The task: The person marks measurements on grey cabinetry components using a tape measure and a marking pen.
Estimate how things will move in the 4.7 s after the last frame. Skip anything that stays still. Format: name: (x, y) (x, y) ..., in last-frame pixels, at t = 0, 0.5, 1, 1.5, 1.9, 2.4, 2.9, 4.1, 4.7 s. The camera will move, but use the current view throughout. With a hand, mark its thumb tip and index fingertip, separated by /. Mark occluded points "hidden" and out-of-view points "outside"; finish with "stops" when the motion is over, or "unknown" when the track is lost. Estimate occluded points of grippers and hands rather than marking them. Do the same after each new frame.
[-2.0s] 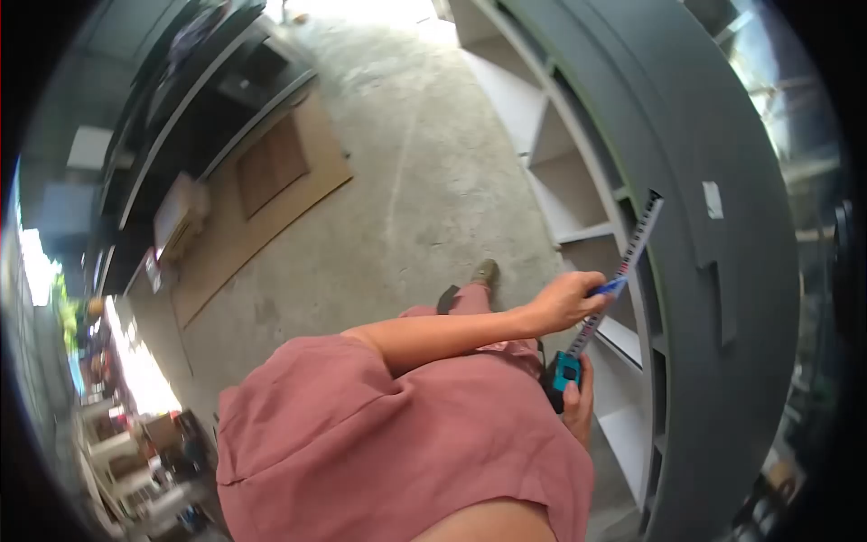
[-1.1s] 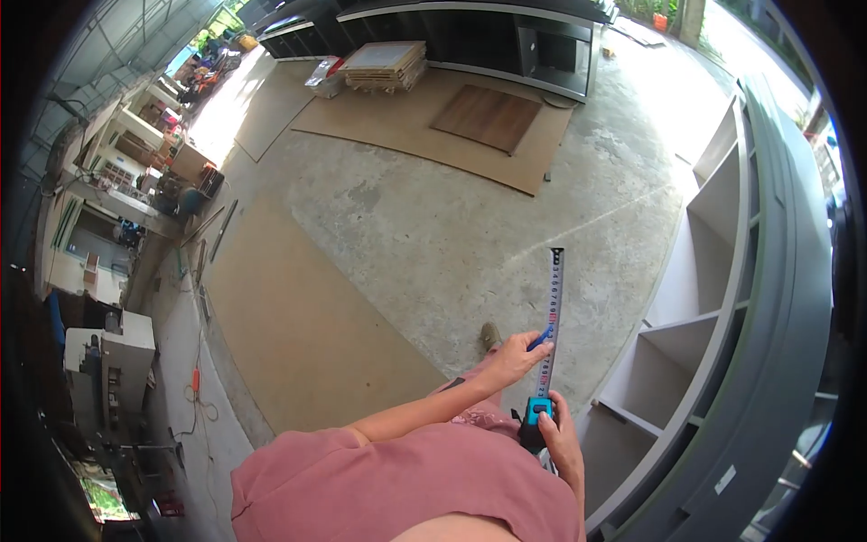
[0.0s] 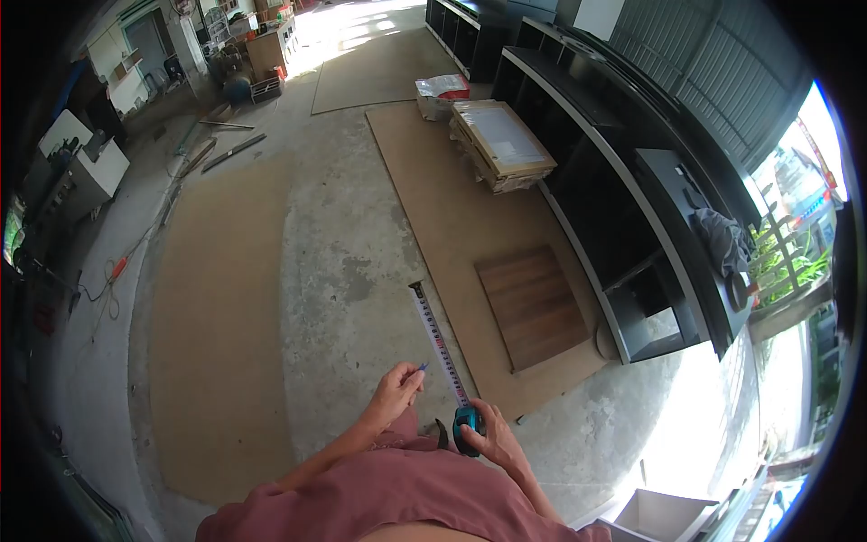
teal and black tape measure: (466, 425) (486, 201) (505, 109) (482, 66) (453, 44) (432, 23) (409, 11) outside outside
blue marking pen: (420, 370) (426, 161) (468, 92) (446, 55) (419, 25) (410, 13) (380, 9) outside outside
left hand: (421, 371)/(422, 377) (425, 160)/(429, 164) (466, 92)/(469, 95) (447, 54)/(446, 56) (419, 24)/(420, 25) (410, 13)/(411, 14) (381, 8)/(380, 9) outside outside
right hand: (462, 428)/(474, 401) (484, 198)/(486, 199) (505, 104)/(505, 110) (481, 62)/(480, 67) (452, 40)/(454, 45) (431, 20)/(434, 24) (408, 9)/(409, 12) outside outside

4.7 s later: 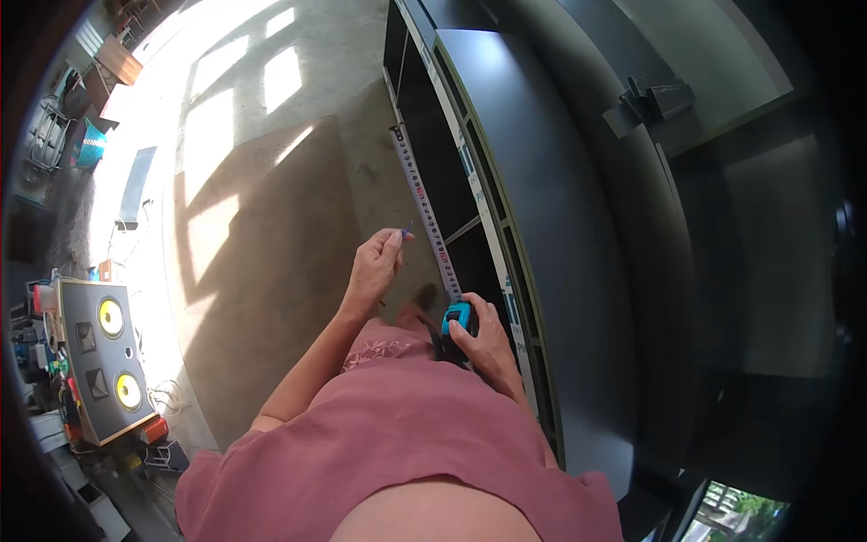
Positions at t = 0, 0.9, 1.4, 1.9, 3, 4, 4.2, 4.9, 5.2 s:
teal and black tape measure: (457, 322) (455, 97) (458, 93) (487, 164) (498, 198) (527, 316) (530, 319) (535, 369) (543, 424)
blue marking pen: (404, 234) (435, 64) (445, 84) (457, 109) hidden (510, 245) (539, 279) (505, 329) (527, 368)
left hand: (398, 233)/(408, 236) (432, 64)/(433, 63) (455, 79)/(457, 80) (452, 107)/(456, 106) (496, 161)/(497, 160) (513, 248)/(514, 242) (542, 279)/(541, 274) (503, 335)/(500, 327) (524, 371)/(522, 364)
right hand: (452, 324)/(467, 296) (446, 88)/(467, 91) (447, 88)/(467, 91) (480, 160)/(497, 157) (490, 192)/(509, 188) (519, 315)/(539, 302) (522, 320)/(542, 307) (529, 374)/(544, 353) (535, 428)/(553, 409)

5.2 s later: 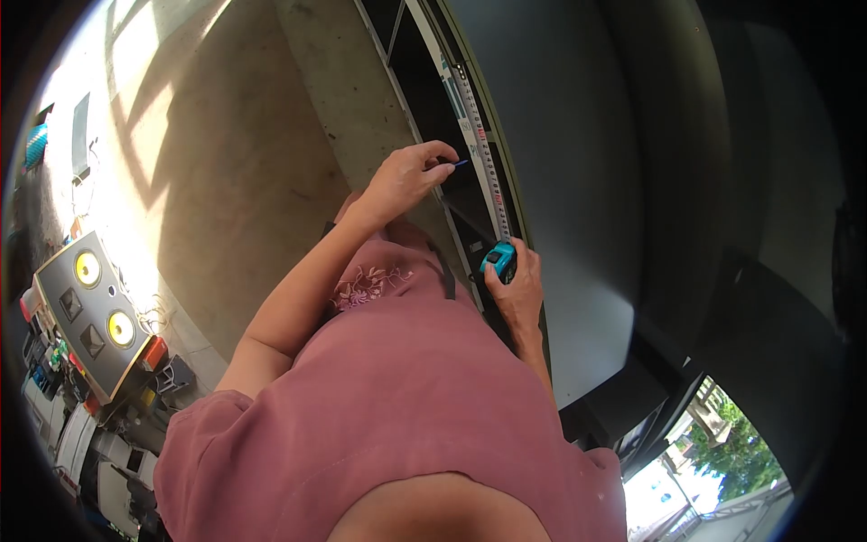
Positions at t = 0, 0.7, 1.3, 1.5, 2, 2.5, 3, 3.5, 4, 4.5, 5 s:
teal and black tape measure: (500, 260) (506, 268) (497, 334) (507, 363) (534, 374) (533, 370) (534, 374) (537, 411) (540, 424) stops
blue marking pen: (458, 164) (462, 239) (463, 294) (473, 322) (520, 337) (517, 360) (513, 379) (510, 395) (501, 421) (548, 417) (546, 425)
left hand: (450, 166)/(450, 158) (525, 238)/(527, 223) (455, 297)/(453, 286) (467, 327)/(466, 316) (519, 343)/(516, 332) (549, 357)/(548, 352) (538, 359)/(538, 352) (506, 401)/(502, 391) (498, 426)/(495, 418) (547, 419)/(547, 414) (544, 417)/(543, 411)
right hand: (486, 266)/(514, 237) (490, 269)/(519, 249) (488, 338)/(513, 314) (498, 367)/(521, 346) (526, 378)/(546, 360) (524, 374)/(547, 358) (525, 378)/(546, 362) (531, 415)/(547, 399) (533, 426)/(549, 414) stops

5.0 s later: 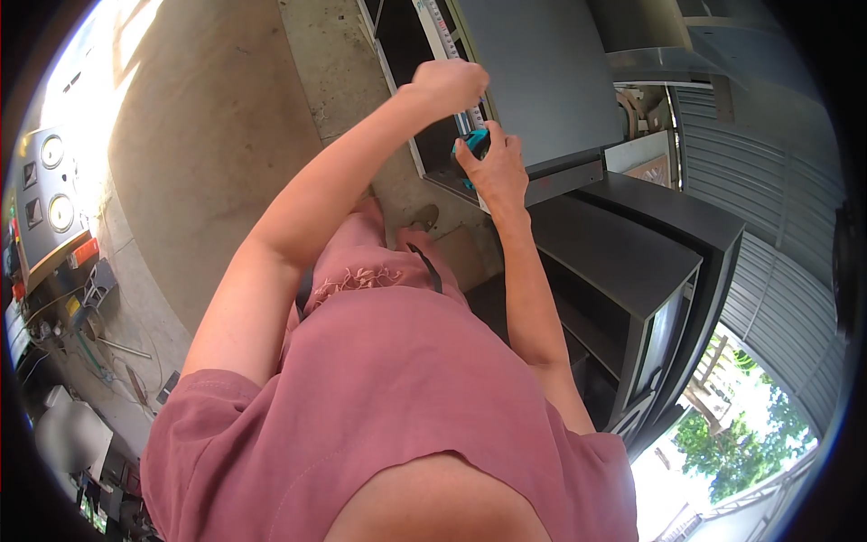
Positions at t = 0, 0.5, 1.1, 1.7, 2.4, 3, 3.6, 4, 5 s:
teal and black tape measure: (475, 146) (509, 248) (519, 254) (453, 218) (344, 19) outside hidden hidden hidden
blue marking pen: (487, 138) (493, 186) (480, 193) (321, 153) outside outside hidden hidden hidden
left hand: (472, 96)/(471, 93) (488, 192)/(486, 184) (480, 201)/(477, 198) (340, 147)/(356, 154) outside outside unknown
right hand: (458, 145)/(491, 126) (500, 251)/(523, 226) (508, 260)/(530, 233) (453, 220)/(463, 183) (341, 11)/(355, 2) outside unknown

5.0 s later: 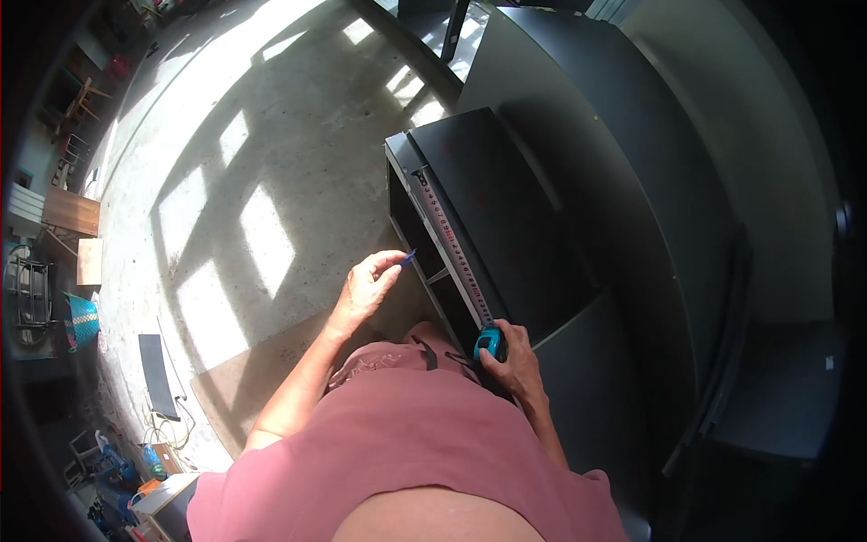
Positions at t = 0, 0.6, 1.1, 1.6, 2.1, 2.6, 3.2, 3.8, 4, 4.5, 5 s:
teal and black tape measure: (489, 344) (560, 125) (548, 88) (554, 90) (556, 90) (546, 95) (568, 208) (614, 218) (616, 218) (626, 215) (624, 216)
blue marking pen: (406, 259) (454, 46) (495, 28) (536, 61) (555, 78) (549, 86) (539, 98) (572, 130) (582, 144) (630, 195) (579, 217)
left hand: (398, 270)/(403, 261) (460, 49)/(461, 50) (496, 28)/(495, 27) (527, 62)/(534, 61) (551, 75)/(555, 75) (546, 79)/(550, 82) (533, 99)/(537, 94) (569, 133)/(570, 127) (577, 145)/(580, 141) (628, 190)/(630, 187) (629, 196)/(629, 197)
right hand: (483, 354)/(500, 322) (552, 127)/(569, 111) (537, 88)/(558, 81) (542, 90)/(563, 83) (543, 92)/(566, 86) (536, 98)/(559, 89) (557, 213)/(579, 197) (606, 220)/(625, 208) (607, 220)/(627, 208) stops

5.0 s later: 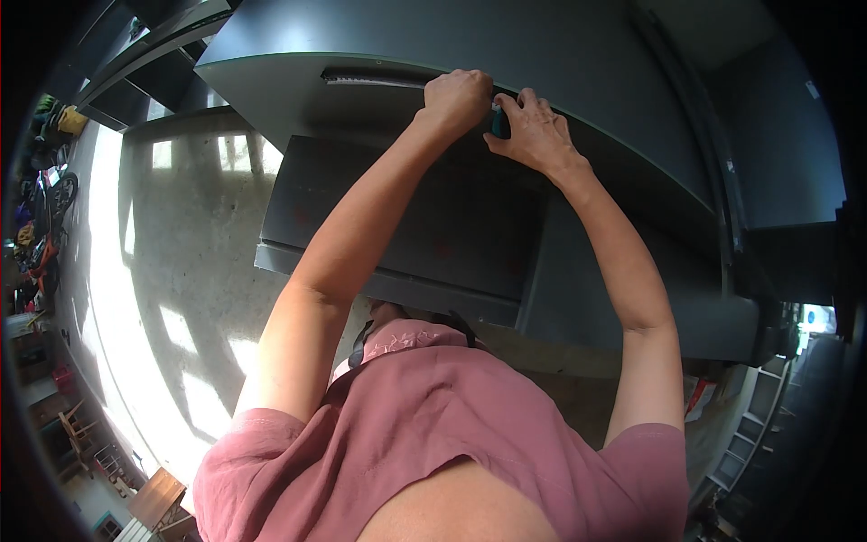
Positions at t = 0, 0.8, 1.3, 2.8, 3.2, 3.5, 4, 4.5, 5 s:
teal and black tape measure: (499, 122) (562, 238) (646, 225) (667, 242) (691, 273) (709, 266) hidden hidden hidden
blue marking pen: (449, 187) (400, 324) (498, 368) (667, 232) (666, 274) (678, 272) (710, 268) hidden hidden
left hand: (483, 96)/(485, 93) (399, 331)/(397, 320) (496, 378)/(492, 366) (668, 239)/(660, 226) (665, 281)/(660, 269) (677, 280)/(673, 269) (709, 275)/(706, 265) (709, 245)/(706, 236) (708, 237)/(701, 231)
right hand: (490, 139)/(502, 100) (559, 252)/(561, 217) (640, 235)/(649, 203) (662, 253)/(671, 226) (685, 281)/(696, 259) (705, 272)/(714, 252) (713, 257)/(718, 241) stops

